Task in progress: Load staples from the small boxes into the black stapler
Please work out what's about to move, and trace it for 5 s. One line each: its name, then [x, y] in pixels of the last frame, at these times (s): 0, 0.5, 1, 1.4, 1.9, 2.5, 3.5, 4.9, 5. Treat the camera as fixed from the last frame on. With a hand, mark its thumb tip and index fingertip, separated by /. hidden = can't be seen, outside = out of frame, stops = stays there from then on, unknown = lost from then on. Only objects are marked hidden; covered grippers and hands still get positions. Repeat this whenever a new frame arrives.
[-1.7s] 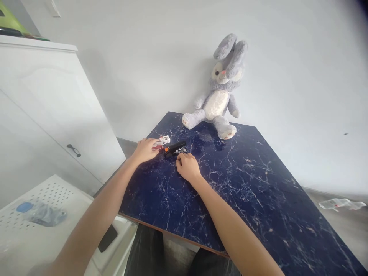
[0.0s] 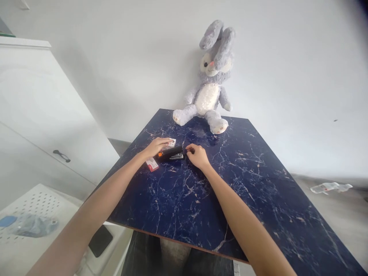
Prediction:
black stapler with orange button: [171, 154] [192, 174] [194, 164] [192, 162] [195, 162] [194, 164] [196, 167] stops
red and white staple box: [152, 164] [152, 164] [152, 164] [152, 164] [152, 164] [166, 192] [180, 173] [183, 158] [182, 157]
small white box with picture: [171, 143] [192, 149] stops
left hand: [168, 144]/[174, 142] [181, 155]/[185, 154] [187, 171]/[188, 161] [186, 167]/[187, 160] [178, 152]/[181, 153] [186, 165]/[188, 159] [180, 154]/[183, 155] [178, 151]/[177, 150] [177, 150]/[176, 149]
right hand: [190, 153]/[185, 150] [197, 181]/[196, 173] [200, 166]/[205, 163] [187, 185]/[187, 181] [174, 196]/[174, 187] [170, 201]/[167, 188] [181, 181]/[175, 168] [190, 168]/[193, 157] [191, 167]/[193, 157]

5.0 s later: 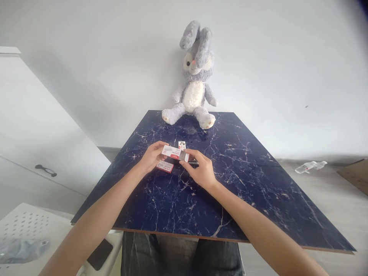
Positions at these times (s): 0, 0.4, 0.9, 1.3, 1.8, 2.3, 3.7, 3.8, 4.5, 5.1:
red and white staple box: [173, 153] [170, 152] [168, 145] [173, 150] [172, 152] [175, 163] [193, 184] stops
silver strip of staples: hidden [181, 158] [203, 155] hidden hidden hidden hidden hidden [219, 151] [217, 149]
left hand: [168, 147]/[167, 146] [164, 144]/[165, 144] [163, 143]/[162, 141] [167, 146]/[166, 145] [163, 147]/[165, 146] [166, 162]/[181, 153] [175, 161]/[177, 157] stops
right hand: [183, 162]/[184, 152] [182, 163]/[180, 159] [202, 155]/[206, 158] [194, 151]/[194, 161] [191, 153]/[192, 165] [182, 163]/[189, 176] [198, 165]/[197, 159] [197, 164]/[196, 159] [214, 153]/[211, 150] [212, 149]/[213, 148]

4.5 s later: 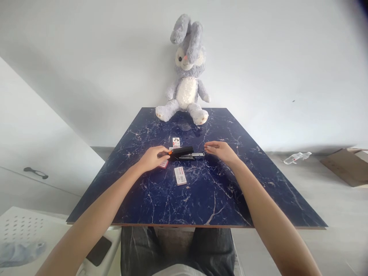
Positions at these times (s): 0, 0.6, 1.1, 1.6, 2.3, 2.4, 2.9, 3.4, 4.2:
black stapler with orange button: [182, 153] [182, 154] [182, 153] [183, 152] [182, 153] [182, 153] [182, 153] [179, 153] [190, 155]
silver strip of staples: [212, 146] [210, 144] [205, 145] [200, 148] [196, 153] [195, 153] hidden hidden hidden
left hand: [169, 156]/[170, 154] [170, 157]/[170, 154] [170, 157]/[170, 154] [170, 157]/[170, 154] [170, 157]/[170, 154] [170, 157]/[170, 154] [171, 158]/[171, 153] [172, 158]/[172, 146] [173, 159]/[176, 154]
right hand: [206, 148]/[205, 145] [205, 144]/[205, 143] [205, 141]/[203, 142] [202, 148]/[199, 147] [197, 155]/[195, 153] [197, 155]/[194, 154] [201, 152]/[199, 149] [187, 167]/[190, 141] [188, 165]/[185, 158]

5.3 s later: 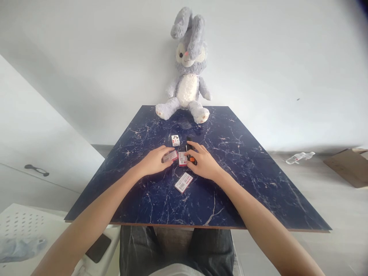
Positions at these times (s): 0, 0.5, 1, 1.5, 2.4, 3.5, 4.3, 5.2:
red and white staple box: [183, 182] [183, 182] [183, 182] [183, 182] [177, 158] [184, 155] [184, 152] [183, 152]
red and white staple box: [170, 156] [176, 162] [181, 156] stops
left hand: [173, 161]/[176, 150] [181, 172]/[181, 159] [186, 166]/[185, 149] [182, 192]/[188, 177] [177, 168]/[177, 153] [187, 163]/[189, 149] [187, 160]/[186, 147] [187, 161]/[187, 147]
right hand: [189, 161]/[185, 156] [190, 161]/[185, 156] [189, 161]/[184, 156] [190, 161]/[185, 157] [189, 156]/[184, 153] [197, 148]/[190, 143] [197, 148]/[191, 143] [192, 151]/[189, 144]

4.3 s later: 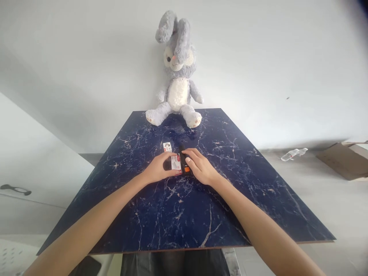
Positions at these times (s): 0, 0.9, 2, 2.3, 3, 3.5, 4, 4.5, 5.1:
red and white staple box: [176, 163] [175, 162] [175, 160] [175, 161] [176, 164] [165, 157] [176, 165] [178, 173] hidden
red and white staple box: [170, 172] [170, 172] [170, 172] [170, 172] [170, 172] [171, 169] [181, 151] [174, 165] [176, 164]
left hand: [179, 172]/[177, 156] [179, 173]/[179, 156] [171, 165]/[177, 158] [171, 165]/[179, 158] [171, 166]/[180, 160] [164, 158]/[166, 153] [173, 171]/[177, 164] [175, 177]/[175, 153] [178, 175]/[178, 154]
right hand: [189, 159]/[182, 153] [183, 162]/[180, 154] [181, 164]/[177, 160] [183, 165]/[180, 166] [184, 168]/[182, 170] [172, 174]/[170, 165] [187, 159]/[182, 151] [180, 165]/[175, 163] [187, 158]/[183, 156]

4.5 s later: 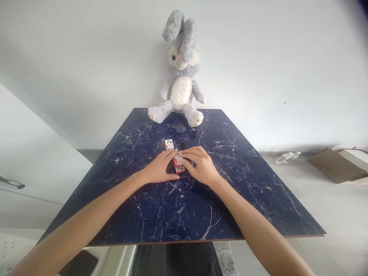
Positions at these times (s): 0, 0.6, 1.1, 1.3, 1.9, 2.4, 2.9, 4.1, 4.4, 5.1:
black stapler with orange button: [185, 151] [187, 157] [187, 158] [186, 157] [186, 156] [187, 156] [202, 149] [227, 144] stops
red and white staple box: [178, 159] [179, 159] [179, 159] [179, 160] [179, 160] [180, 161] [193, 157] [214, 150] [219, 149] [219, 149]
red and white staple box: [181, 172] [181, 172] [181, 172] [181, 172] [180, 169] [181, 168] [195, 165] [215, 158] [220, 156] [220, 156]
small white box with picture: [169, 144] [169, 144] [169, 144] [170, 145] [175, 148] [177, 148] [191, 146] [210, 141] [215, 140] [215, 140]
left hand: [178, 173]/[178, 149] [180, 171]/[181, 150] [180, 171]/[181, 151] [173, 155]/[173, 143] [171, 153]/[177, 144] [178, 172]/[174, 143] [193, 167]/[190, 142] [210, 153]/[211, 145] unknown
right hand: [184, 161]/[179, 158] [190, 154]/[186, 152] [190, 154]/[186, 151] [188, 155]/[187, 148] [188, 155]/[186, 149] [188, 155]/[187, 148] [200, 147]/[202, 141] [211, 143]/[206, 136] [181, 158]/[177, 149] [181, 156]/[176, 148]

